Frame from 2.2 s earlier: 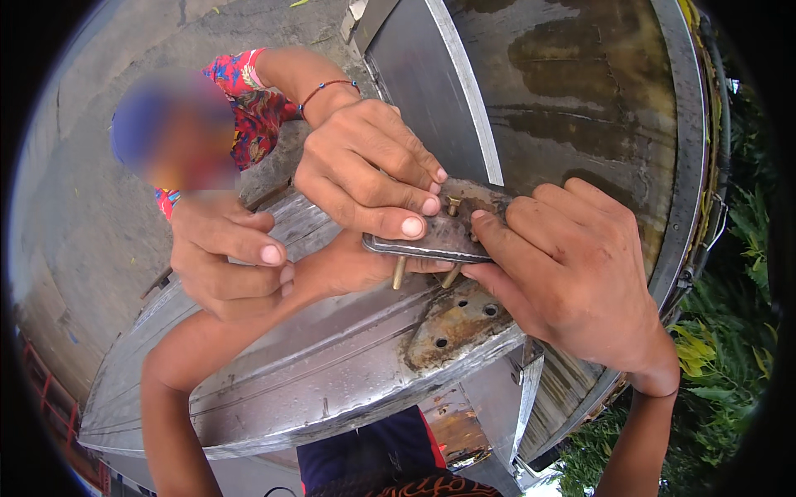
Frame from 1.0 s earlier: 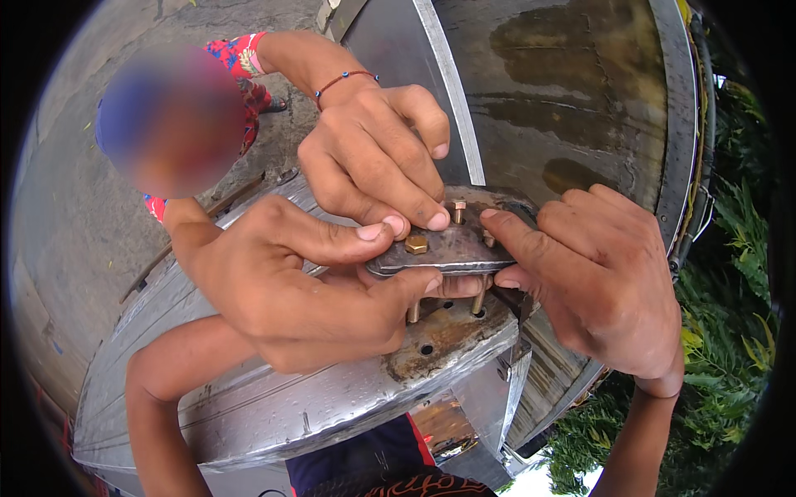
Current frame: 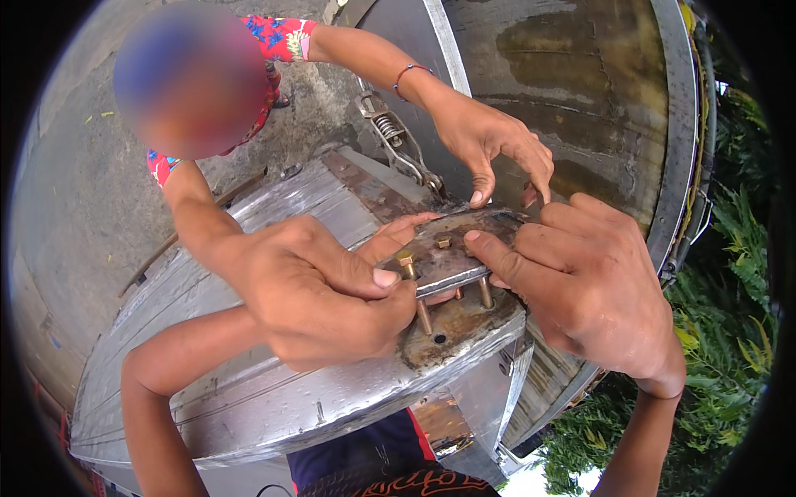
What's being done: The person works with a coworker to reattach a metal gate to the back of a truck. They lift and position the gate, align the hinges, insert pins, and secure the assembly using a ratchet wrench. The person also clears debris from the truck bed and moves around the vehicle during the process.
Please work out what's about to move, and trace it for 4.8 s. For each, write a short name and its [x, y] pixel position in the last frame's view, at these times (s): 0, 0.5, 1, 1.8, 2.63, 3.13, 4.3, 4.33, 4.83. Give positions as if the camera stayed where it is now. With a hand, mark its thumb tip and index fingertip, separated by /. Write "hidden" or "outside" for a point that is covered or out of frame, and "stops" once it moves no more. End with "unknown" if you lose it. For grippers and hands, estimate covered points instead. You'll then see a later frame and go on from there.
brass hex bolt: [444, 244] [449, 226] hidden hidden [451, 243] [446, 248] hidden hidden hidden
left hand: [381, 263]/[385, 280] [391, 240]/[397, 258] [412, 241]/[428, 238] [350, 199]/[325, 180] [429, 289]/[421, 275] [453, 257]/[428, 252] [331, 164]/[351, 177] [330, 160]/[349, 173] [339, 102]/[360, 112]
right hand: [516, 285]/[486, 241] [484, 237]/[487, 221] [460, 243]/[445, 230] [467, 247]/[456, 240] [476, 248]/[462, 240] [474, 249]/[454, 235] [385, 318]/[383, 310] [384, 316]/[380, 309] [378, 302]/[374, 290]

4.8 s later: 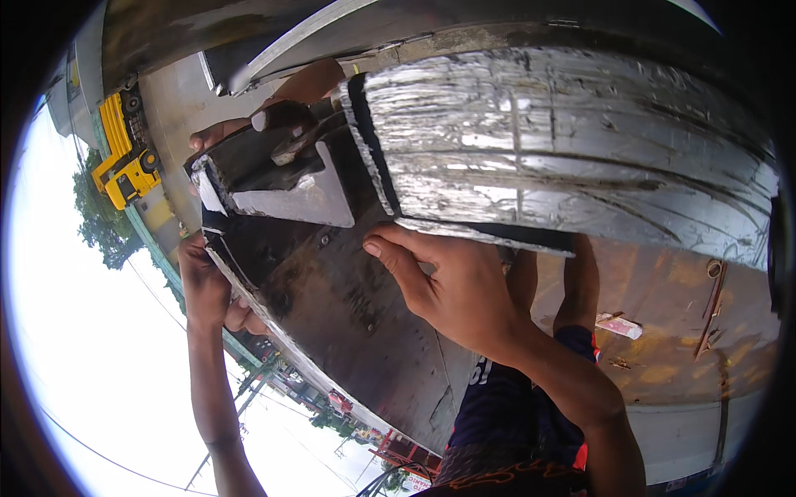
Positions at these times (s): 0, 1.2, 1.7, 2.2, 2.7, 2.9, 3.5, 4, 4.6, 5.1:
left hand: [237, 245]/[239, 237] [220, 239]/[226, 230] [221, 241]/[227, 231] [216, 249]/[204, 236] [220, 249]/[202, 238] [228, 253]/[220, 239] [232, 253]/[236, 233] [241, 228]/[275, 213] [260, 229]/[270, 219] [234, 238]/[242, 229]
right hand: [378, 253]/[380, 242] [480, 264]/[474, 260] [465, 268]/[462, 262] [411, 277]/[409, 269] [383, 279]/[381, 269] [376, 298]/[374, 287] [322, 291]/[325, 278] [326, 245]/[335, 232] [354, 238]/[362, 230] [352, 262]/[354, 249]

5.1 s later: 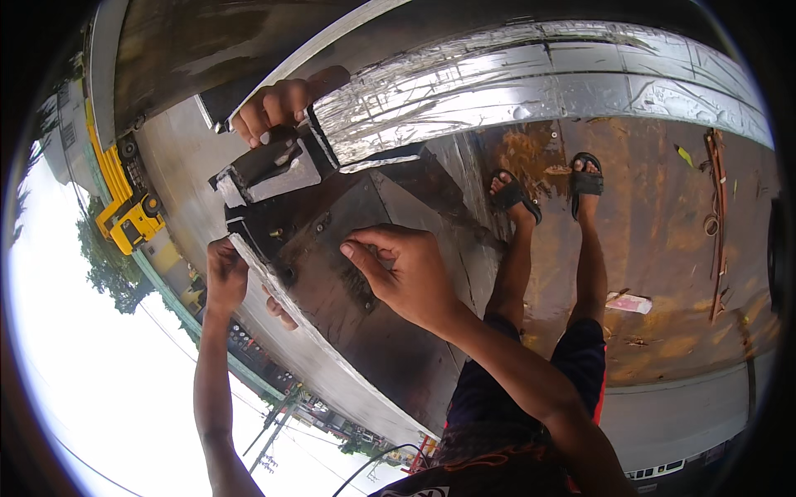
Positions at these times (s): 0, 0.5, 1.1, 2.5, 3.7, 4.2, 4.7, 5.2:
left hand: [246, 251]/[253, 242] [264, 267]/[268, 251] [266, 272]/[260, 235] [292, 331]/[283, 337] [276, 306]/[310, 299] [279, 295]/[299, 284] [293, 221]/[278, 218] [298, 235]/[273, 225]
right hand: [345, 249]/[347, 241] [351, 268]/[352, 261] [347, 258]/[349, 254] [317, 388]/[289, 368] [252, 184]/[256, 183] [260, 164]/[257, 157] [273, 176]/[270, 170] [276, 201]/[289, 169]

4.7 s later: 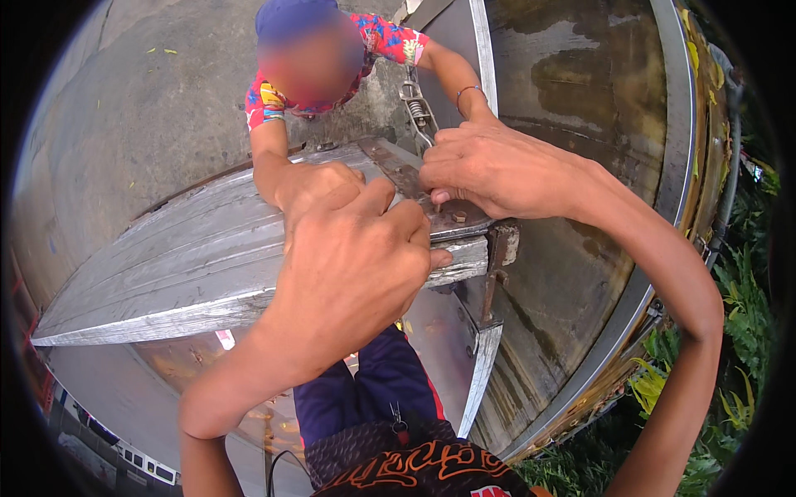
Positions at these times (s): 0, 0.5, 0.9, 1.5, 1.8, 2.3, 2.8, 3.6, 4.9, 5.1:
brass hex bolt: [438, 205] [426, 206] [420, 199] [401, 181] [407, 188] [416, 199] [424, 209] [423, 213] hidden hidden
left hand: [423, 268]/[415, 224] [416, 282]/[411, 217] [413, 291]/[406, 217] [401, 270]/[404, 202] [414, 244]/[394, 174] [424, 250]/[411, 185] [425, 284]/[405, 233] [420, 285]/[405, 234] [432, 276]/[413, 232] [432, 275]/[418, 230]
right hand: [442, 194]/[448, 187] [419, 192]/[432, 190] [407, 197]/[427, 192] [390, 190]/[412, 183] [411, 154]/[428, 159] [406, 151]/[414, 138] [425, 200]/[432, 191] [439, 205]/[439, 193] [461, 185]/[453, 174] [462, 187]/[453, 176]

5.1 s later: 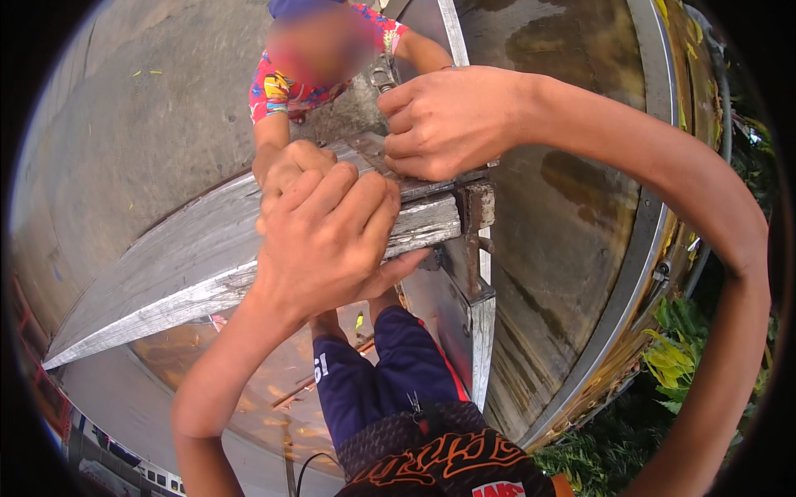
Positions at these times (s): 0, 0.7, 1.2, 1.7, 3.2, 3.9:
brass hex bolt: hidden [403, 166] [387, 171] hidden hidden hidden
left hand: [409, 246]/[387, 199] [405, 245]/[388, 184] [400, 243]/[375, 186] [398, 155]/[388, 132] [273, 21]/[299, 23] [272, 89]/[312, 35]
right hand: [434, 157]/[423, 148] [418, 150]/[409, 140] [389, 160]/[382, 148] [537, 209]/[550, 173] [346, 246]/[342, 238] [355, 256]/[350, 243]

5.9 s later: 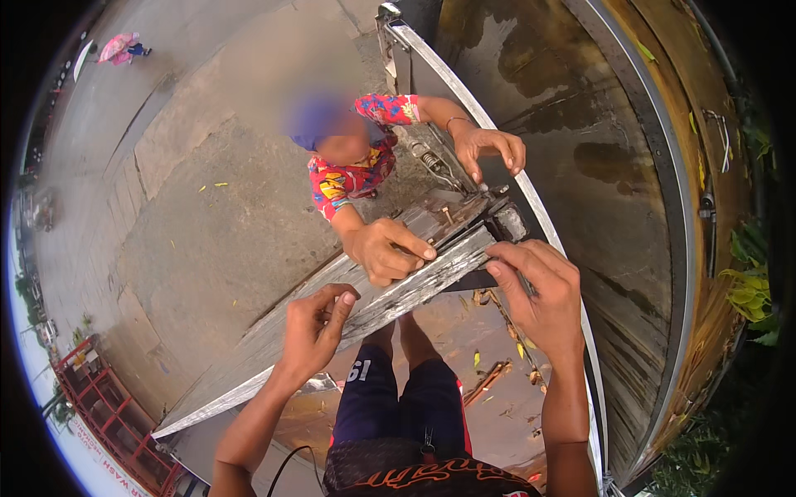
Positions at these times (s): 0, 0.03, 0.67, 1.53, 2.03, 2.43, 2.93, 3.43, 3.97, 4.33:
left hand: [351, 293]/[352, 298] [358, 297]/[358, 298] [414, 305]/[403, 289] [406, 303]/[389, 290] [409, 304]/[390, 290] [408, 302]/[389, 288] [409, 301]/[390, 287] [401, 296]/[385, 290] [413, 288]/[396, 284] [417, 265]/[402, 268]
right hand: [495, 264]/[500, 251] [502, 246]/[506, 232] [510, 127]/[513, 124] [482, 198]/[473, 198] [485, 201]/[479, 201] [483, 194]/[480, 194] [480, 193]/[475, 190] [473, 193]/[468, 195] [477, 185]/[477, 188] [481, 187]/[478, 187]

